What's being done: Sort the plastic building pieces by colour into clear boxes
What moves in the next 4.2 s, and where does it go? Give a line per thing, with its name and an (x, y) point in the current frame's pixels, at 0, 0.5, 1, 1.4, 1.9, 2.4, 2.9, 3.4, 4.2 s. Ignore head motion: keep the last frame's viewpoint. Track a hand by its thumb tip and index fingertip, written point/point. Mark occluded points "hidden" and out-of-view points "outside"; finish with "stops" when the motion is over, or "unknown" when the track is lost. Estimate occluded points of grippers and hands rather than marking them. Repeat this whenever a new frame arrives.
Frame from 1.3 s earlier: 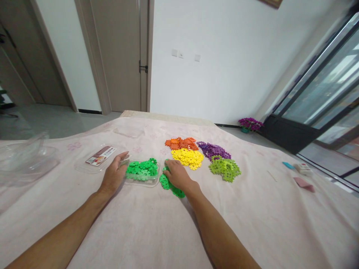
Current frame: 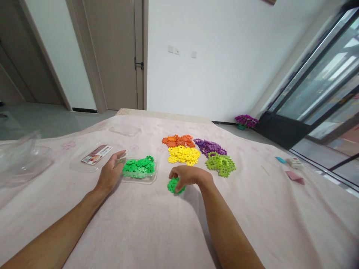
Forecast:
clear lid with printed label: (95, 155) (95, 155) (95, 155) (95, 155) (97, 155) (131, 148) (144, 162) stops
bunch of green gear pieces: (176, 186) (177, 186) (154, 163) (145, 165) (145, 165) (145, 165) hidden hidden hidden
left hand: (122, 163)/(125, 152) (122, 163)/(125, 152) (128, 160)/(129, 152) (118, 155)/(121, 148) (109, 161)/(90, 153) (131, 162)/(123, 138) (136, 176)/(138, 148) (126, 155)/(127, 163) (128, 159)/(128, 162)
right hand: (178, 192)/(170, 178) (177, 195)/(173, 184) (156, 156)/(159, 147) (152, 168)/(156, 173) (160, 160)/(157, 160) (169, 150)/(166, 148) (165, 159)/(167, 151) (164, 165)/(163, 154) (161, 157)/(159, 158)

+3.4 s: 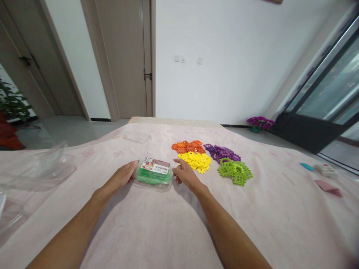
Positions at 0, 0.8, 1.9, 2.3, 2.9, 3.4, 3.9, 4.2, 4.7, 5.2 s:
clear plastic box base: (154, 178) (153, 180) (155, 179) (155, 180) (152, 178) (152, 175) (147, 163) (131, 162) (121, 157) (121, 157)
clear lid with printed label: (155, 168) (154, 170) (155, 169) (155, 169) (153, 168) (154, 165) (149, 155) (133, 156) (119, 151) (119, 151)
left hand: (139, 162)/(139, 170) (140, 166)/(140, 169) (141, 165)/(141, 168) (140, 162)/(140, 167) (142, 164)/(143, 164) (135, 161)/(140, 163) (135, 159)/(136, 156) (121, 157)/(120, 157) (113, 152)/(98, 144) (144, 145)/(144, 144)
right hand: (174, 172)/(173, 161) (171, 164)/(169, 165) (171, 161)/(175, 165) (175, 157)/(174, 167) (169, 160)/(165, 162) (166, 165)/(166, 163) (159, 157)/(159, 156) (155, 159)/(155, 161) (165, 176)/(161, 172) (165, 176)/(160, 173)

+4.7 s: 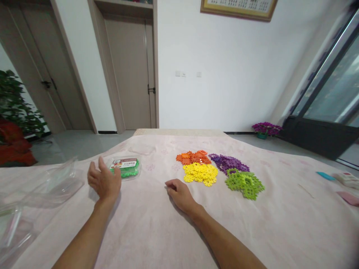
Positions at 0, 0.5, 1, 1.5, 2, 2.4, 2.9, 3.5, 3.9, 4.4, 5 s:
clear hinged plastic box: (140, 150) (144, 150) (145, 152) (163, 171) (167, 183) (167, 182) (167, 199) (165, 192) stops
handful of yellow gear pieces: hidden hidden hidden hidden hidden hidden hidden (202, 172) (201, 170) (204, 173) (164, 191)
left hand: (119, 166)/(106, 159) (148, 157)/(149, 156) (150, 158)/(153, 157) (168, 183)/(175, 179) (164, 179)/(160, 162) (152, 185)/(150, 169) (150, 196)/(154, 176) (150, 191)/(149, 174) stops
right hand: (170, 190)/(166, 185) (170, 190)/(165, 187) (170, 190)/(165, 188) (186, 171)/(186, 166) (188, 174)/(183, 174) (189, 173)/(186, 175) (187, 170)/(185, 177) (195, 183)/(197, 166) (198, 176)/(196, 171) (207, 168)/(204, 165) (184, 171)/(179, 169)

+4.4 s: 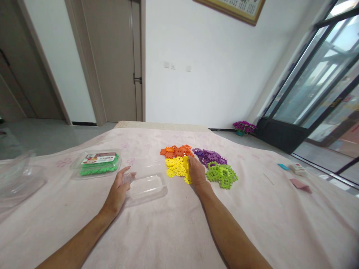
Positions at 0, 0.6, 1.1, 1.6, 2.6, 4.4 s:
yellow gear piece: hidden (150, 202) (144, 211) (144, 211) (144, 210) hidden
handful of yellow gear pieces: (187, 166) (144, 185) (144, 182) (144, 182) (144, 182) hidden
right hand: (190, 161)/(187, 158) (166, 165)/(161, 162) (169, 179)/(170, 163) (173, 169)/(170, 165) (146, 208)/(144, 205) (187, 176)/(191, 172)

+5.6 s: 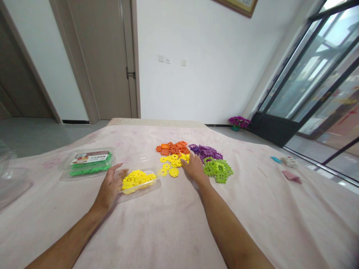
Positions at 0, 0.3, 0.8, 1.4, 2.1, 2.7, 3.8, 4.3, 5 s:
handful of yellow gear pieces: hidden hidden hidden hidden hidden (170, 164) (170, 164) (170, 161) (169, 149)

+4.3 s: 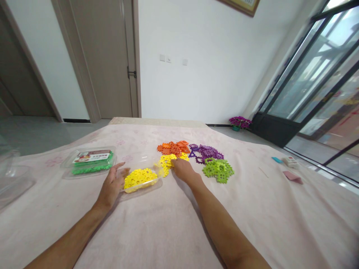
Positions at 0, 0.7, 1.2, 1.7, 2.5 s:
handful of yellow gear pieces: (172, 161) (171, 148) (142, 174) hidden hidden
right hand: (176, 166)/(173, 166) (172, 154)/(170, 155) (172, 157)/(167, 151) (170, 161)/(168, 163) (160, 173)/(161, 165)

